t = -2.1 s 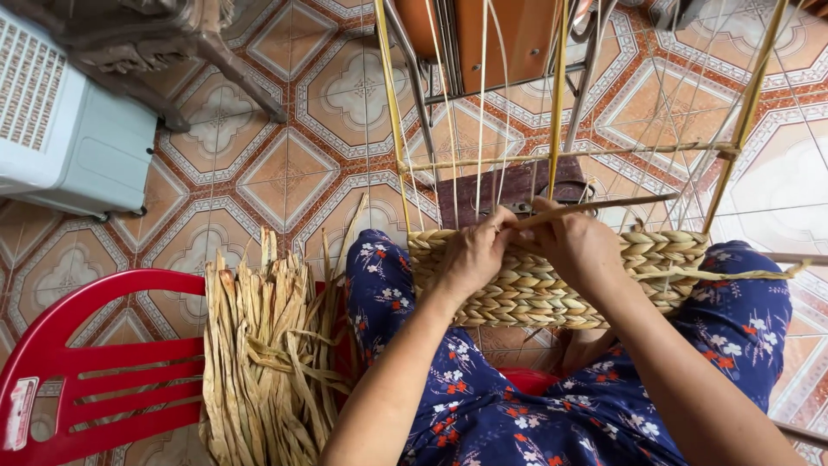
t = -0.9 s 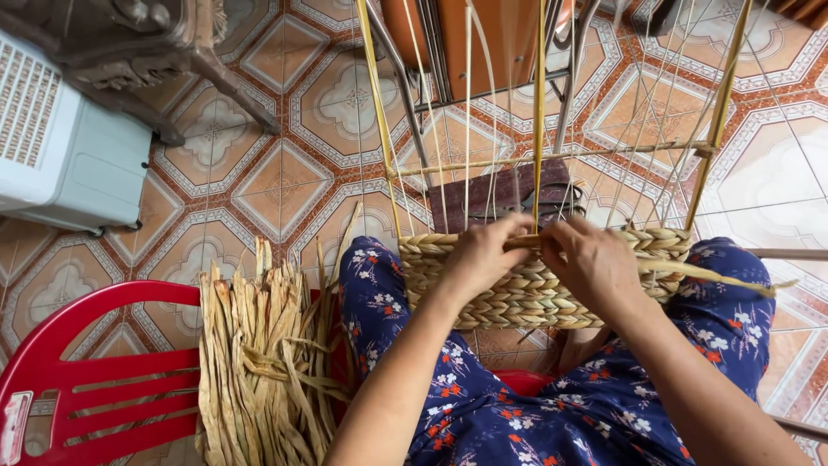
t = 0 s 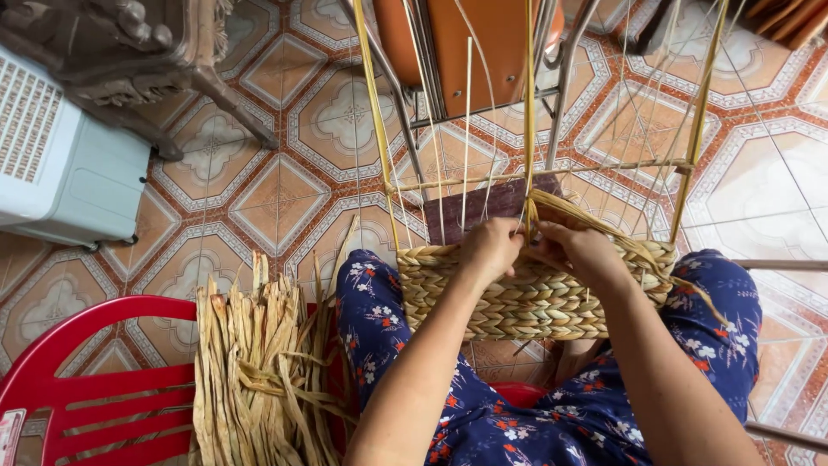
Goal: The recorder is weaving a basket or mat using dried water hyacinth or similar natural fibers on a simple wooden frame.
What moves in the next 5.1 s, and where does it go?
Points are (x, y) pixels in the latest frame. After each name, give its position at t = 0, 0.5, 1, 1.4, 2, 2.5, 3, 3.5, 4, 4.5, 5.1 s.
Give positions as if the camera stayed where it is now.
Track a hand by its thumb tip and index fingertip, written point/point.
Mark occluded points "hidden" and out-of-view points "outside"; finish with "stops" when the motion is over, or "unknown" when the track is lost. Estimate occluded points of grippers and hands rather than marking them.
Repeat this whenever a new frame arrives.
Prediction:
short brown fiber strand: (582, 223) (550, 268) (564, 283) (578, 281) (572, 269) (580, 217) (570, 272) (563, 244) (578, 273) (589, 272) (590, 254)
long yellowish fiber strand: (640, 256) (478, 207) (591, 216) (657, 269) (659, 273) (677, 350) (670, 315) (684, 213) (679, 178) (669, 252) (691, 284)
left hand: (516, 237)/(518, 228) (520, 240)/(518, 236) (518, 237)/(512, 236) (510, 244)/(509, 226) (521, 246)/(539, 241) (535, 235)/(540, 231) (539, 228)/(544, 229) (556, 234)/(545, 246) (546, 235)/(548, 234) (558, 234)/(560, 237) (568, 258)/(567, 230)
right hand: (548, 229)/(539, 236) (569, 222)/(558, 223) (642, 239)/(626, 238) (668, 276)/(665, 283) (591, 275)/(579, 270) (549, 252)/(545, 245) (586, 245)/(597, 236) (578, 246)/(576, 233) (629, 218)/(616, 220) (612, 250)/(627, 248) (606, 272)/(605, 259)

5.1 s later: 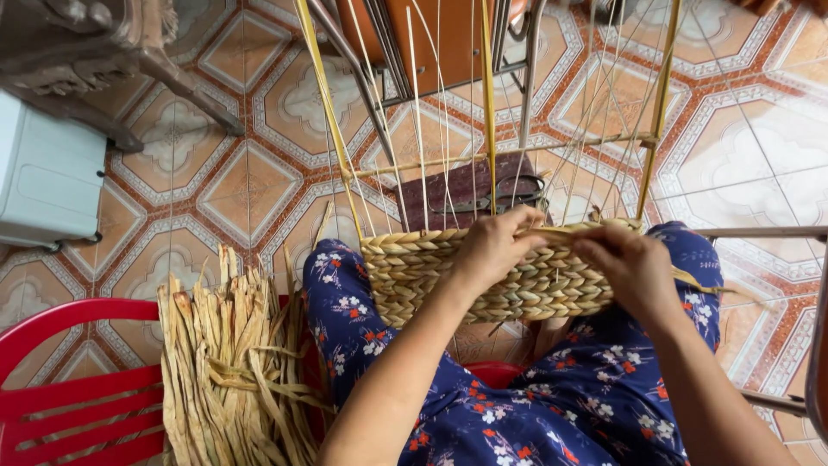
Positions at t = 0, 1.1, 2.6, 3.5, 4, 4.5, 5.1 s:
long yellowish fiber strand: (660, 263) (675, 274) hidden (675, 266) stops
long tan fiber strand: hidden hidden (301, 309) (502, 343) (500, 343) stops
left hand: (540, 242)/(539, 214) (479, 203)/(487, 198) (303, 307)/(313, 306) (448, 398)/(440, 393) (225, 335)/(213, 334) (198, 334)/(201, 335) (204, 306)/(204, 304)
right hand: (578, 255)/(577, 241) (584, 232)/(604, 227) (543, 267)/(538, 273) (587, 243)/(579, 235) unknown

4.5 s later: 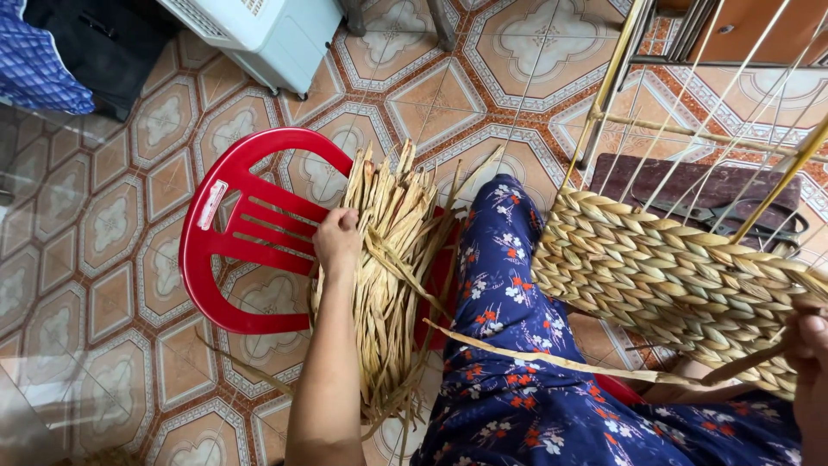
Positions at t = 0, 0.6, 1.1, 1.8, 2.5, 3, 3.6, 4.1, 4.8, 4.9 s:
woven basket on frame: (718, 263) (718, 263) (718, 263) (718, 263) (718, 263) (718, 263) (666, 280) stops
long tan fiber strand: (608, 371) (610, 374) (601, 364) (574, 356) (559, 353) (763, 343) outside outside outside outside
thin dried fiber strand: hidden hidden (387, 141) (378, 198) (469, 225) (602, 293) outside outside outside outside
left hand: (353, 212)/(353, 213) (366, 191)/(366, 189) (388, 148)/(392, 139) (394, 204)/(395, 207) (532, 184)/(536, 174) (827, 300)/outside (744, 303)/(749, 293) (768, 283)/(776, 280) (789, 273)/(785, 270) (796, 277)/(795, 270)
right hand: (810, 320)/(798, 324) (798, 329)/(787, 332) (786, 319)/(782, 327) (740, 316)/(737, 308) (705, 297)/(704, 278) outside outside (809, 295)/(818, 289) outside (817, 347)/outside

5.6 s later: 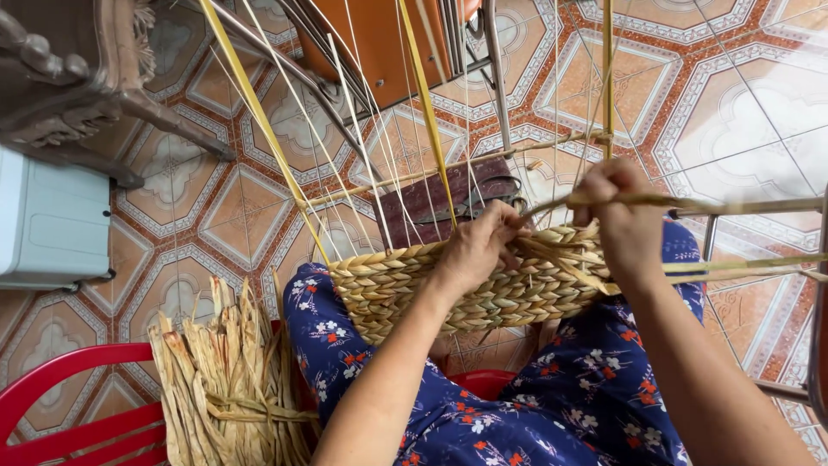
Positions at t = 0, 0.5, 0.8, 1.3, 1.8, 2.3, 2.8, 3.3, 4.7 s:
long yellowish fiber strand: (589, 278) (583, 305) (582, 304) hidden hidden hidden hidden hidden hidden
long tan fiber strand: (718, 265) (737, 273) (747, 271) (728, 264) (730, 276) (713, 223) (720, 255) (733, 252) (646, 343)
thin dried fiber strand: (666, 202) (631, 163) (695, 224) (649, 217) (619, 216) (647, 195) (629, 190) (668, 227) (618, 211)
left hand: (515, 227)/(520, 223) (535, 225)/(535, 221) (494, 210)/(495, 203) (532, 211)/(521, 199) (532, 214)/(528, 211) (536, 224)/(532, 220) (540, 219)/(542, 218) (547, 209)/(550, 218) (546, 218)/(545, 218)
right hand: (581, 184)/(576, 187) (575, 224)/(581, 207) (591, 235)/(601, 223) (564, 244)/(563, 230) (562, 268)/(556, 252) (567, 228)/(564, 213) (621, 218)/(607, 220) (559, 238)/(571, 224) (565, 315)/(574, 309)

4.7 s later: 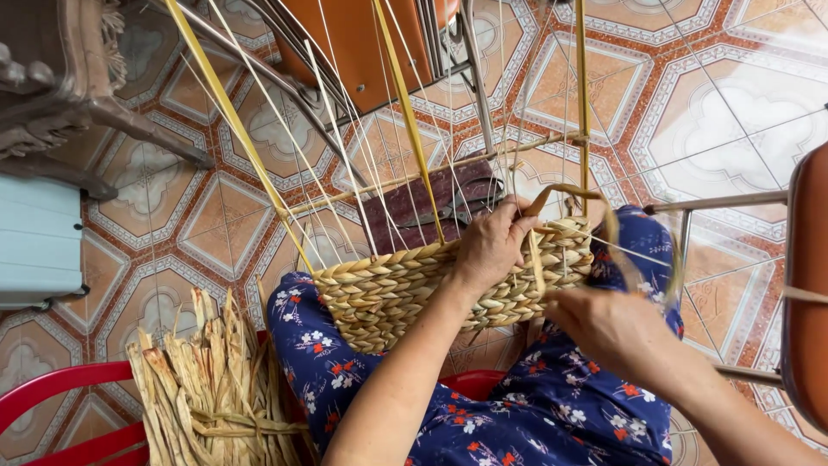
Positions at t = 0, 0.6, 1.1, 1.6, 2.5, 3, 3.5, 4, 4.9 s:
long tan fiber strand: (634, 337) (607, 378) (614, 376) (608, 376) (657, 148) (676, 171) (674, 159) (648, 194) (639, 228)
thin dried fiber strand: (602, 207) (583, 208) (583, 215) (592, 220) (621, 217) (592, 226) (621, 250) (633, 218) (585, 206)
left hand: (532, 216)/(531, 216) (533, 213)/(531, 216) (541, 220)/(552, 219) (528, 214)/(517, 200) (549, 215)/(541, 215) (546, 220)/(554, 210) (542, 219)/(549, 209) (548, 209)/(546, 208) (561, 216)/(561, 222)
right hand: (554, 313)/(563, 306) (597, 200)/(583, 199) (577, 214)/(582, 195) (590, 225)/(613, 215) (578, 213)/(575, 206) (668, 161)/(658, 171) (567, 213)/(563, 202) (589, 215)/(573, 212) (674, 218)/(665, 181)

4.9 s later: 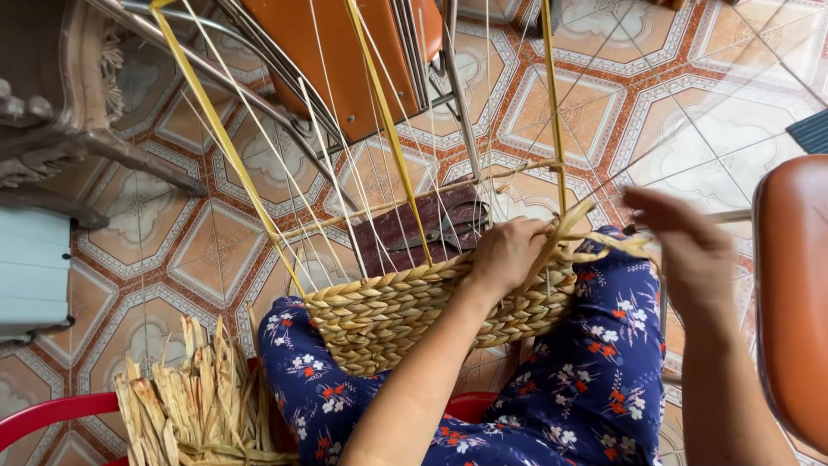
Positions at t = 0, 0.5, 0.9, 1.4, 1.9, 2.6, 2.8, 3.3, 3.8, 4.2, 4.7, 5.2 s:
long tan fiber strand: (621, 243) (635, 224) (685, 228) (712, 250) (699, 242) (715, 236) (723, 244) (734, 228) (723, 237) (573, 240) (517, 188) (536, 174)
thin dried fiber strand: (569, 223) (596, 245) (603, 244) (576, 250) (583, 252) (610, 231) (618, 225) (637, 210) (573, 231) (577, 238) (581, 246) (585, 255)
left hand: (547, 232)/(547, 238) (552, 223)/(548, 225) (529, 237)/(530, 229) (540, 219)/(535, 224) (543, 226)/(550, 222) (548, 223)/(543, 220) (559, 219)/(554, 228) (566, 229)/(558, 214) (563, 215)/(562, 214) (547, 228)/(544, 209) (549, 213)/(536, 200) (557, 250)/(535, 231)
right hand: (651, 233)/(640, 199) (662, 213)/(653, 211) (677, 237)/(683, 238) (591, 237)/(590, 239) (577, 273)/(581, 264) (553, 208)/(560, 202) (572, 200)/(565, 170) (648, 195)/(629, 209) (583, 235)/(574, 229) (562, 216)/(569, 192) (569, 225)/(551, 219) (572, 224)/(565, 212)

